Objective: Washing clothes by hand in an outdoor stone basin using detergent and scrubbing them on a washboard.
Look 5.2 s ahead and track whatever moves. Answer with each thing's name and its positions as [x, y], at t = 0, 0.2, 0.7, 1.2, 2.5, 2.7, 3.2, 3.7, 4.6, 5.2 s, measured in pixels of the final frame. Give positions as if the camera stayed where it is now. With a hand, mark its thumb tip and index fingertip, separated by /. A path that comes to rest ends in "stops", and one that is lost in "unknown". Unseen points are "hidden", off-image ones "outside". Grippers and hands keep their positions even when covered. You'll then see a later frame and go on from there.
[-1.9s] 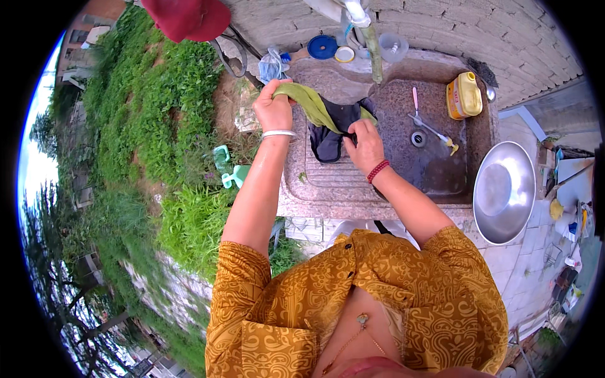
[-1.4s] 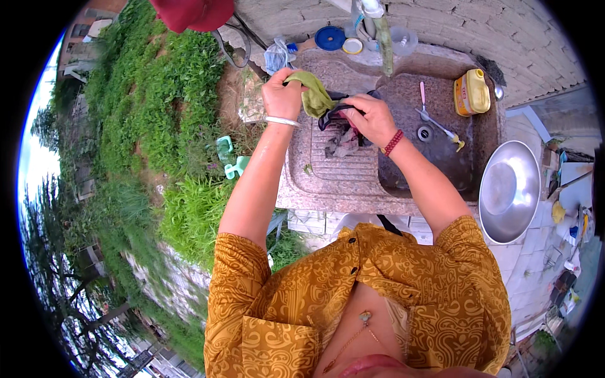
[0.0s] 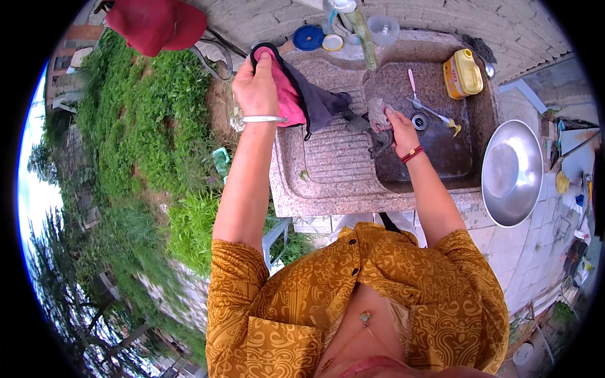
green cloth with black trim: hidden hidden hidden hidden hidden [339, 96] [324, 123] [334, 131] [318, 117] [307, 108]
pink and dark grey cloth: [298, 94] [293, 77] [327, 98] [342, 67] [353, 133] [351, 127] [345, 126] [364, 136] [350, 119] [344, 109]
bunch of grey and mauve rags: [372, 125] [391, 108] [393, 108] stops
left hand: [263, 50]/[268, 49] [256, 23]/[267, 32] [287, 47]/[295, 49] [301, 20]/[324, 14] [323, 120]/[322, 122] [320, 89]/[321, 88] [348, 144]/[346, 137] [349, 144]/[347, 137] [335, 89]/[333, 82] [338, 86]/[333, 83]
right hand: [386, 106]/[384, 111] [394, 105]/[413, 97] [373, 96]/[374, 84] outside [371, 109]/[371, 103] [362, 109]/[354, 96] [346, 121]/[354, 128] [350, 136]/[354, 140] [347, 81]/[350, 81] [341, 78]/[345, 78]

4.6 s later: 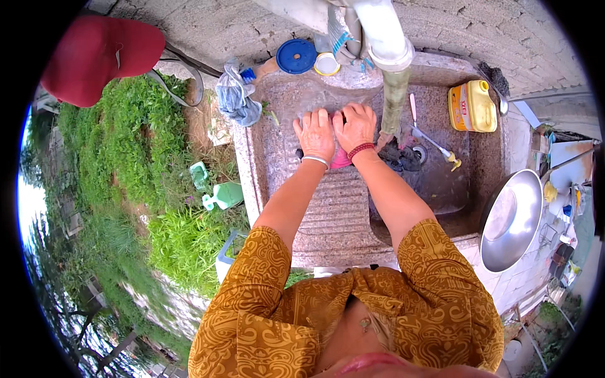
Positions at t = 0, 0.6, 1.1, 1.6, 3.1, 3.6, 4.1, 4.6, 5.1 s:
green cloth with black trim: [305, 155] [292, 143] [301, 156] [298, 153] [309, 176] hidden hidden hidden hidden
pink and dark grey cloth: [340, 153] [334, 141] [343, 157] [337, 147] [338, 171] [340, 176] [344, 158] [349, 156] [346, 160]
left hand: [326, 119]/[324, 110] [329, 116]/[324, 111] [332, 115]/[330, 112] [329, 121]/[327, 117] [341, 180]/[338, 179] [331, 150]/[330, 142] [340, 114]/[334, 112] [341, 116]/[336, 117] [337, 133]/[335, 128]
right hand: [341, 111]/[344, 110] [335, 108]/[339, 108] [343, 109]/[349, 109] [336, 114]/[341, 115] [345, 176]/[343, 173] [337, 142]/[339, 143] [349, 112]/[351, 112] [353, 110]/[356, 111] [347, 122]/[351, 123]

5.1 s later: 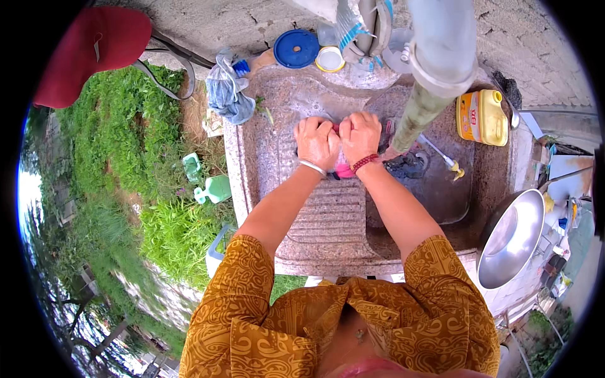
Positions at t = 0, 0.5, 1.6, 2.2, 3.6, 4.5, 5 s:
green cloth with black trim: hidden hidden [303, 188] hidden [346, 184] [329, 154] [310, 165]
pink and dark grey cloth: [342, 163] [338, 178] [341, 197] [342, 178] [348, 170] [358, 166] [349, 186]
left hand: [334, 134]/[333, 127] [337, 181]/[334, 178] [341, 194]/[340, 188] [342, 187]/[341, 186] [351, 148]/[343, 150] [305, 173]/[308, 165] [294, 171]/[296, 176]
right hand: [346, 122]/[350, 124] [339, 167]/[342, 170] [345, 190]/[346, 187] [345, 183]/[349, 185] [349, 145]/[352, 151] [394, 142]/[384, 133] [364, 167]/[365, 163]

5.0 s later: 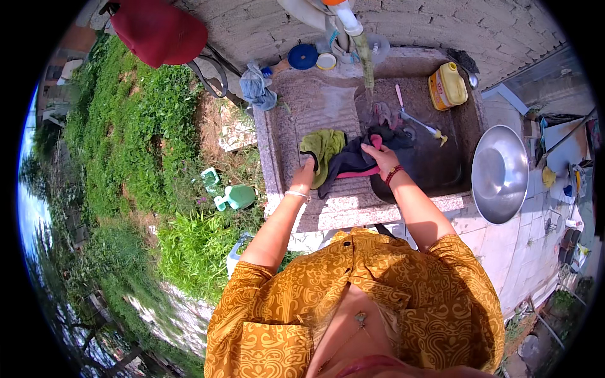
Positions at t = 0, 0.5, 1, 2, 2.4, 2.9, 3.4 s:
green cloth with black trim: [321, 149] [322, 145] [333, 143] [329, 126] [332, 147] [343, 150] [335, 147]
pink and dark grey cloth: [355, 161] [363, 151] [347, 166] [339, 149] [341, 176] [355, 176] [342, 181]
left hand: [308, 153]/[310, 162] [315, 147]/[318, 156] [317, 149]/[317, 145] [296, 151]/[297, 144] [313, 184]/[315, 180] [346, 199]/[337, 188] [318, 185]/[314, 180]
right hand: [365, 141]/[366, 141] [384, 122]/[383, 112] [350, 198]/[330, 177] [380, 164]/[382, 157] [366, 147]/[369, 142] [373, 145]/[371, 147] [356, 130]/[366, 116]

